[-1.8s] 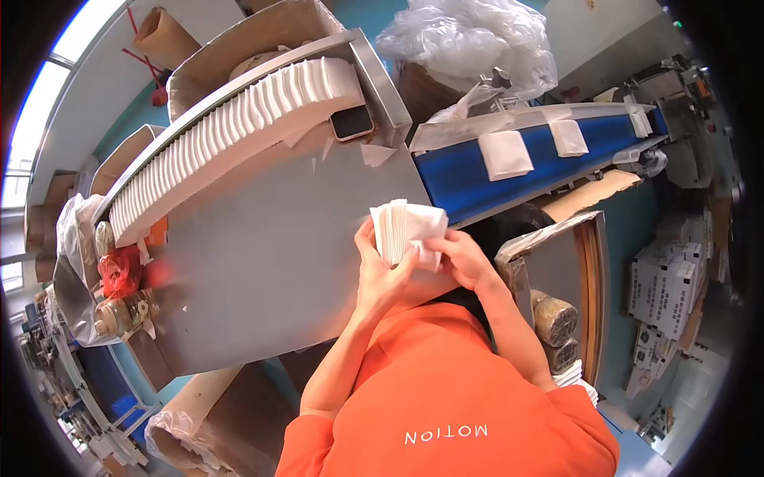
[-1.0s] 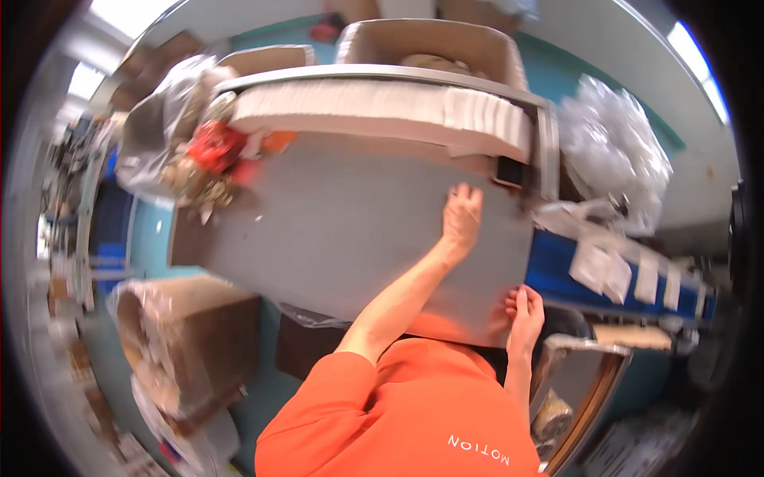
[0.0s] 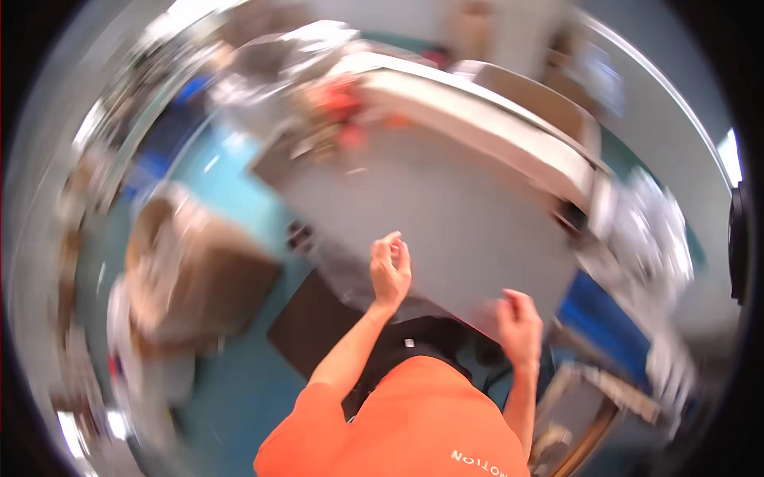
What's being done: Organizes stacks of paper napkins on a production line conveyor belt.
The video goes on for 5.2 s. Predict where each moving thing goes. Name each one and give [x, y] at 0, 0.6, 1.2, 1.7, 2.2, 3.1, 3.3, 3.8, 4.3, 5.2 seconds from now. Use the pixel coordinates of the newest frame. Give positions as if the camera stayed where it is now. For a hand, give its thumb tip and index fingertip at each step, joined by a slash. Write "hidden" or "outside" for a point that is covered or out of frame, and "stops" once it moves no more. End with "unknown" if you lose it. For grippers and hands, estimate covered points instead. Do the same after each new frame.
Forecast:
tape-wrapped cylindrical weight: [550, 444] [550, 444] [585, 413] outside outside stops
left hand: [404, 246]/[398, 235] [535, 476]/outside [573, 402]/[596, 399] outside outside outside outside [543, 471]/outside outside outside
right hand: [502, 303]/[508, 292] outside outside outside unknown

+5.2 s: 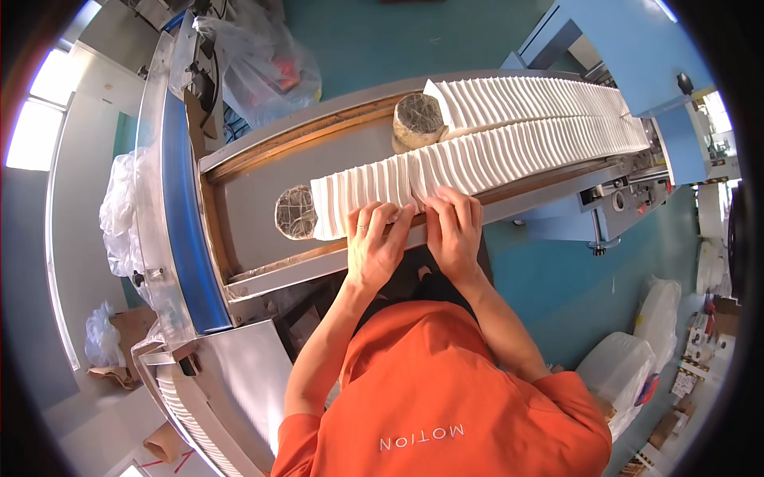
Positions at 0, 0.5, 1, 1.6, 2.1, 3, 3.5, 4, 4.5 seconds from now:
white napkin stack: hidden [429, 186] [437, 207] [244, 435] [231, 402] [209, 387] [210, 373] stops
crumpled white napkin: hidden hidden hidden [271, 414] [298, 440] [320, 466] hidden hidden hidden
left hand: [403, 229]/[411, 205] [406, 220]/[410, 202] [423, 211]/[372, 162] [267, 424]/[271, 419] [290, 414]/[278, 427] [309, 459]/[314, 464] outside [277, 426]/[263, 430] [475, 218]/[493, 184]
right hand: [431, 213]/[429, 199] [438, 218]/[442, 216] [435, 223]/[440, 217] [253, 387]/[241, 395] [226, 371]/[216, 365] [214, 353]/[199, 343] [206, 338]/[196, 326] [304, 361]/[299, 356] [485, 215]/[490, 200]

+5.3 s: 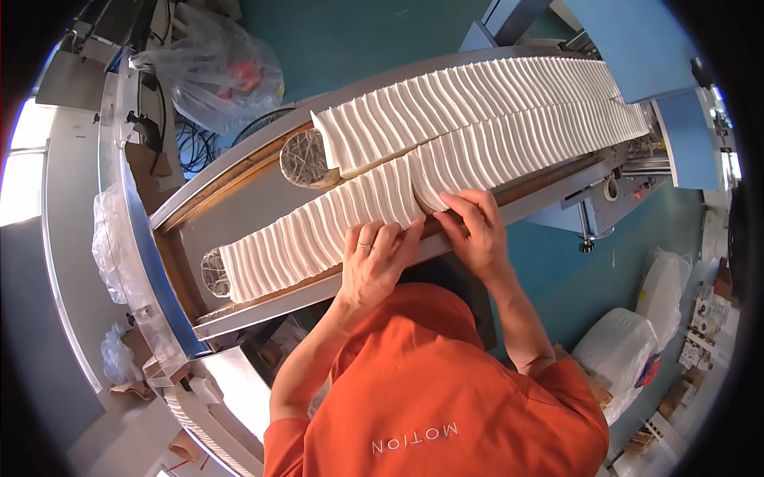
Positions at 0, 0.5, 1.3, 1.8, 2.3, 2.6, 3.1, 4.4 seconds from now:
white napkin stack: hidden hidden [232, 382] [242, 375] [240, 377] [233, 395] [227, 390] [130, 295]
left hand: [403, 249]/[421, 220] [402, 246]/[418, 217] [231, 371]/[224, 351] [258, 440]/[262, 453] [249, 374]/[242, 379] [236, 392]/[236, 385] [231, 395]/[228, 386] [324, 286]/[330, 268]
right hand: [444, 212]/[446, 196] [439, 216]/[438, 202] [245, 372]/[235, 383] [229, 369]/[218, 368] [207, 368]/[205, 365] [197, 382]/[197, 383] [223, 373]/[222, 368] [382, 251]/[379, 232]

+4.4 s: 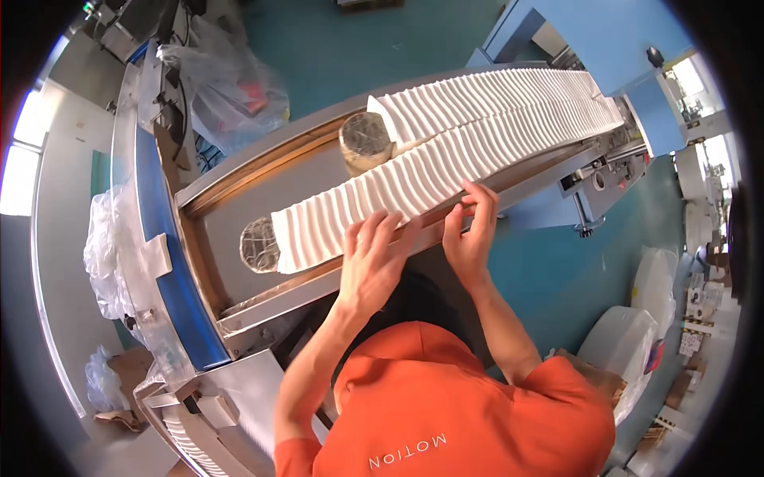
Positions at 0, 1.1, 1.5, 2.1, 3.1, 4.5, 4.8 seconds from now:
white napkin stack: hidden hidden [431, 178] [439, 178] [428, 174] [272, 391] [267, 401]
left hand: [398, 249]/[412, 222] [405, 221]/[424, 202] [410, 222]/[426, 200] [414, 216]/[435, 190] [414, 217]/[423, 189] [296, 469]/outside [264, 428]/[258, 432]
right hand: [457, 206]/[460, 185] [453, 196]/[457, 181] [441, 193]/[446, 172] [438, 185]/[445, 170] [437, 185]/[443, 176] [215, 379]/[210, 372] [212, 409]/[211, 405]

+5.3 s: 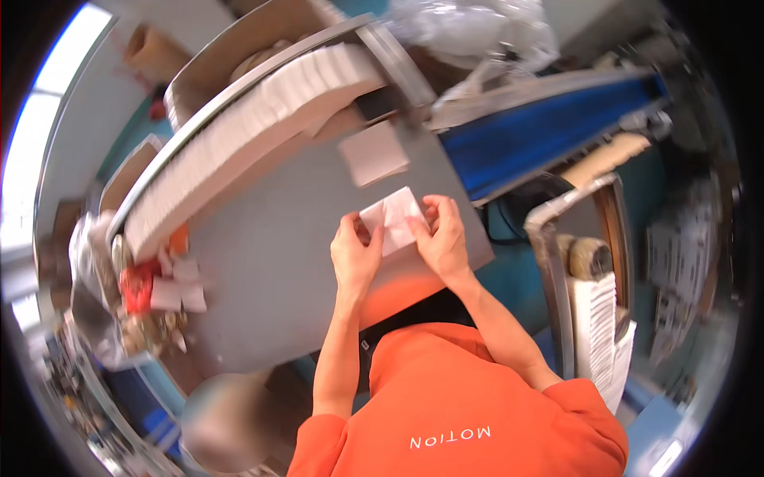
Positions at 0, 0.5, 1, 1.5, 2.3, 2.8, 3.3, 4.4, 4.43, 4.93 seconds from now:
tape-wrapped cylindrical weight: [587, 258] [587, 258] [587, 258] [587, 258] [587, 258] [587, 258] [601, 299] [594, 369] [593, 371] [589, 379]
white napkin stack: [393, 219] [630, 132] [630, 132] [630, 132] [630, 132] hidden hidden hidden hidden hidden
long row of folded napkins: [593, 334] [593, 334] [587, 337] [585, 315] [332, 301] [319, 256] [345, 250] [354, 253] [352, 254] [345, 248]
left hand: [381, 225]/[362, 214] [495, 160]/[475, 142] [596, 264]/[583, 256] [586, 266]/[577, 237] [290, 370]/[271, 355] [342, 328]/[333, 311] [363, 298]/[345, 281] [369, 299]/[345, 278] [370, 297]/[347, 278] [361, 324]/[367, 317]
right hand: [415, 222]/[428, 208] [549, 336]/[557, 335] [589, 399]/[590, 403] [583, 371]/[583, 375] [398, 286]/[413, 225] [391, 226]/[407, 190] [574, 291]/[602, 292] [584, 358]/[595, 363] [584, 364]/[594, 370] [416, 309]/[411, 291]

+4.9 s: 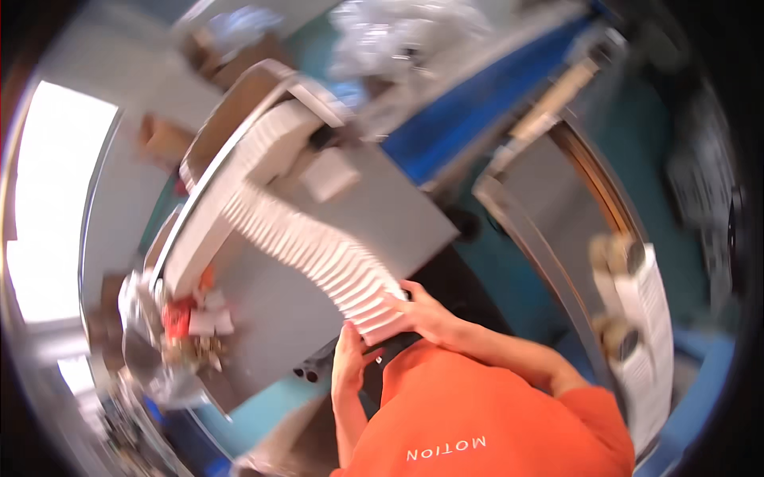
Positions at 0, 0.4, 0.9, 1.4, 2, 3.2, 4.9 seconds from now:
long row of folded napkins: [322, 256] [320, 253] [326, 276] [332, 269] [328, 265] [329, 262] [340, 253]
white napkin stack: hidden hidden hidden [415, 191] [431, 114] [431, 114] hidden
white napkin stack: hidden hidden hidden hidden hidden [417, 198] [513, 20]
left hand: [350, 320]/[363, 318] [263, 195]/[235, 195] [256, 314]/[251, 337] [269, 324]/[244, 339] [268, 318]/[244, 334] [276, 305]/[251, 322] [286, 288]/[257, 305]
right hand: [384, 293]/[394, 285] [393, 286]/[408, 279] [390, 190]/[399, 185] [411, 183]/[407, 190] [393, 184]/[392, 189] [410, 197]/[407, 205] [413, 171]/[411, 176]

